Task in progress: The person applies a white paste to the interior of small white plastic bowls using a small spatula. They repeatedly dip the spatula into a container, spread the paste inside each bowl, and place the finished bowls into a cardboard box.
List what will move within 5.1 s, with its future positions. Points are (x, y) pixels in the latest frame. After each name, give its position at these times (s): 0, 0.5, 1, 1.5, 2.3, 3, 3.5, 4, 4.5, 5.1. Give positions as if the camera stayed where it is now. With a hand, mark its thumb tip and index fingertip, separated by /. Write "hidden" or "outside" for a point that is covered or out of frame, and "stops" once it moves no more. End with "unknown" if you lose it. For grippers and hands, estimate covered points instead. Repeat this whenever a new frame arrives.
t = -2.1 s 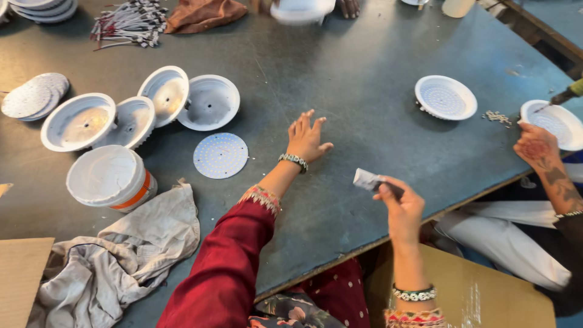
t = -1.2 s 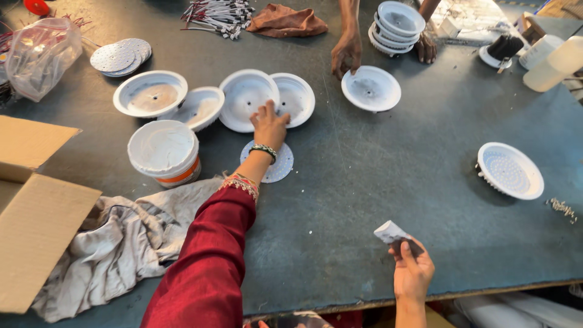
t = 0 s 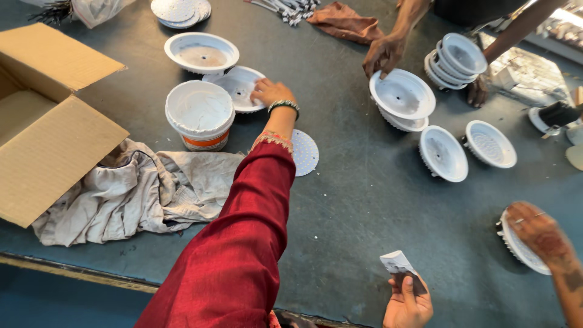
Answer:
small flat spatula: (401, 269) (403, 269) (402, 275) (414, 299) (369, 281) (334, 251) (343, 270) (328, 205) (204, 117) (208, 118)
white plastic bowl: (201, 52) (301, 79) (320, 71) (339, 257) (339, 261) (332, 272) (330, 270) (331, 271) (316, 263) (315, 251)
white plastic bowl: (239, 89) (348, 95) (346, 115) stops
left hand: (282, 90)/(273, 85) (370, 85)/(371, 75) (328, 99)/(328, 92) (316, 284)/(324, 274) (339, 224)/(336, 216) (324, 228)/(331, 227) (321, 228)/(327, 226) (335, 236)/(337, 226) (336, 234)/(335, 223) (331, 232)/(335, 223)
right hand: (409, 278)/(411, 270) (413, 279)/(416, 270) (410, 284)/(410, 275) (422, 312)/(426, 309) (370, 284)/(374, 275) (334, 263)/(330, 251) (346, 286)/(337, 275) (353, 221)/(339, 206) (220, 111)/(207, 113) (215, 112)/(205, 116)

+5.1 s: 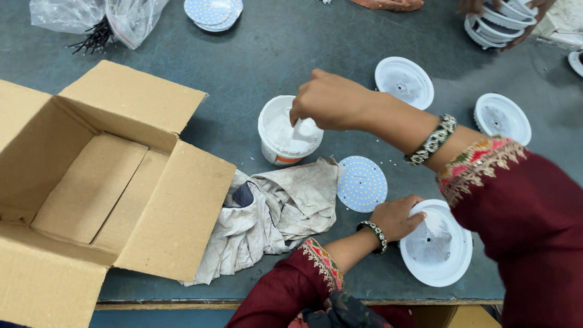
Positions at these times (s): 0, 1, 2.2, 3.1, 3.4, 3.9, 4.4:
small flat spatula: (302, 128) (320, 128) (452, 243) (452, 248) (457, 255) (452, 264) (444, 233)
white plastic bowl: (435, 243) (451, 224) (445, 255) (443, 253) (445, 252) (444, 251) (439, 249)
left hand: (424, 215)/(421, 204) (429, 227)/(423, 206) (424, 222)/(425, 211) (421, 220)/(423, 211) (422, 221)/(424, 213) (421, 218)/(422, 212) (419, 215)/(421, 211)
right hand: (309, 120)/(298, 126) (325, 134)/(319, 125) (456, 259)/(455, 247) (465, 254)/(451, 240) (474, 264)/(462, 255) (466, 277)/(455, 267) (455, 242)/(453, 236)

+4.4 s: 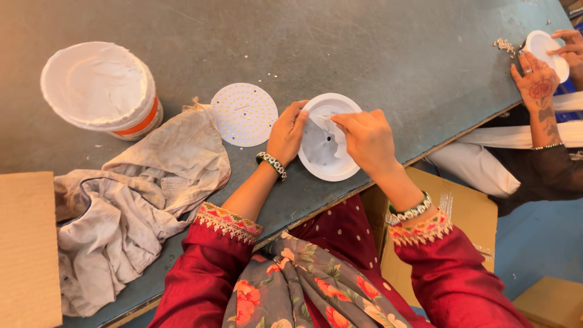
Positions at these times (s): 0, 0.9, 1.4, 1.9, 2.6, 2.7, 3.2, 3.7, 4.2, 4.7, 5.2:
small flat spatula: (328, 119) (337, 158) (329, 125) (324, 160) (339, 122) (337, 130) (367, 136) (369, 137) (374, 135) (377, 131) (358, 135)
round LED board: (244, 114) (244, 114) (244, 114) (244, 114) (244, 114) (244, 114) (244, 114) (239, 105) (229, 111) (306, 126) (347, 166)
white plastic bowl: (331, 137) (332, 134) (330, 134) (331, 134) (329, 124) stops
left hand: (305, 111)/(308, 105) (301, 108)/(305, 102) (302, 107)/(306, 100) (300, 108)/(305, 100) (304, 112)/(297, 97) (303, 111)/(297, 96) (291, 117)/(279, 90) (262, 140)/(250, 83) (245, 121)/(225, 66) (276, 150)/(278, 151) (318, 226)/(295, 99)
right hand: (341, 124)/(336, 119) (358, 163)/(340, 163) (350, 131)/(335, 126) (342, 166)/(326, 161) (351, 129)/(344, 123) (347, 141)/(337, 134) (364, 133)/(364, 125) (373, 137)/(369, 128) (384, 138)/(380, 130) (389, 142)/(385, 128) (370, 140)/(361, 130)

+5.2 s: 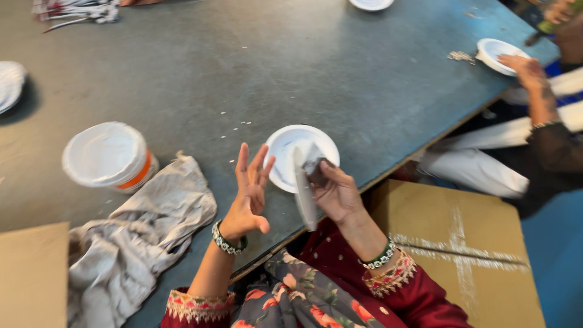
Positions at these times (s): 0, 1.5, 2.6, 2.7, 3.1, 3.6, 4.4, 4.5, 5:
small flat spatula: (314, 161) (223, 197) (78, 155) (76, 162) (97, 165) (62, 139) (212, 140) (214, 148) (183, 165)
round LED board: (304, 188) (216, 181) (196, 159) (195, 160) (195, 157) (190, 156) (194, 162) (196, 163) (201, 168)
left hand: (262, 236)/(242, 142) (192, 189)/(219, 146) (175, 158)/(193, 134) (175, 159)/(198, 136) (174, 157)/(200, 134) (166, 155)/(184, 129) (152, 164)/(184, 134) (154, 163)/(186, 133) (157, 163)/(201, 132)
right hand: (324, 163)/(317, 157) (240, 216)/(225, 205) (88, 146)/(77, 151) (84, 148)/(75, 158) (98, 151)/(95, 164) (78, 127)/(69, 133) (221, 142)/(214, 130) (226, 151)/(219, 140) (206, 179)/(186, 170)

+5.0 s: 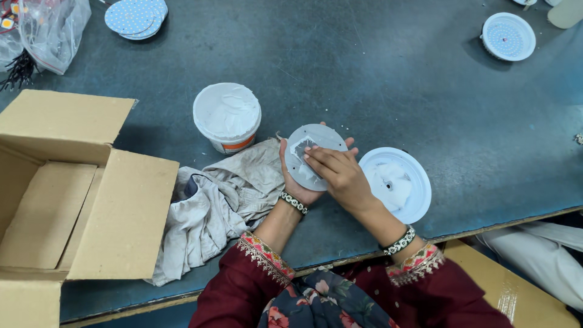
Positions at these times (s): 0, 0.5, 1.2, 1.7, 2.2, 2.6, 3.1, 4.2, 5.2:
small flat spatula: (306, 150) (318, 140) (307, 151) (323, 138) (305, 155) (313, 170) (332, 169) (335, 205) (337, 169)
round LED board: (316, 158) (311, 158) (313, 154) (316, 155) (310, 153) (309, 154) (318, 159) (318, 158) (334, 171)
left hand: (278, 139)/(326, 123) (276, 142)/(315, 128) (289, 143)/(312, 120) (293, 146)/(313, 119) (282, 146)/(305, 122) (279, 143)/(303, 123) (290, 143)/(319, 124) (294, 147)/(312, 123) (321, 170)/(337, 132)
right hand: (321, 170)/(309, 157) (334, 158)/(319, 146) (330, 166)/(318, 155) (334, 144)/(329, 132) (325, 165)/(312, 156) (332, 185)/(321, 176) (348, 181)/(341, 169) (353, 214)/(346, 204) (344, 184)/(339, 173)

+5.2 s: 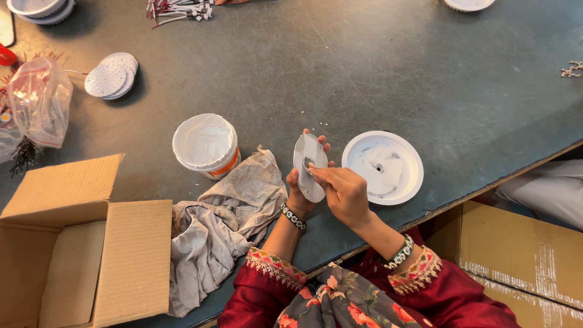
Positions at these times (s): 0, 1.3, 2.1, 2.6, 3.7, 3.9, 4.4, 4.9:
small flat spatula: (309, 165) hidden (203, 137) (214, 155) (344, 163) (362, 175) (401, 172) (419, 181)
round LED board: (311, 168) (305, 161) (303, 154) (299, 157) (328, 172) (342, 178) (372, 180) (383, 184)
left hand: (294, 171)/(306, 130) (272, 151)/(306, 134) (269, 146)/(305, 129) (263, 150)/(301, 127) (295, 168)/(322, 131) (311, 168)/(334, 135) (343, 164)/(368, 138) (363, 164)/(383, 142)
right hand: (321, 177)/(311, 168) (220, 143)/(216, 143) (210, 133)/(199, 133) (221, 154)/(212, 149) (369, 172)/(358, 164) (380, 191)/(366, 182) (418, 182)/(411, 173) (436, 188)/(430, 180)

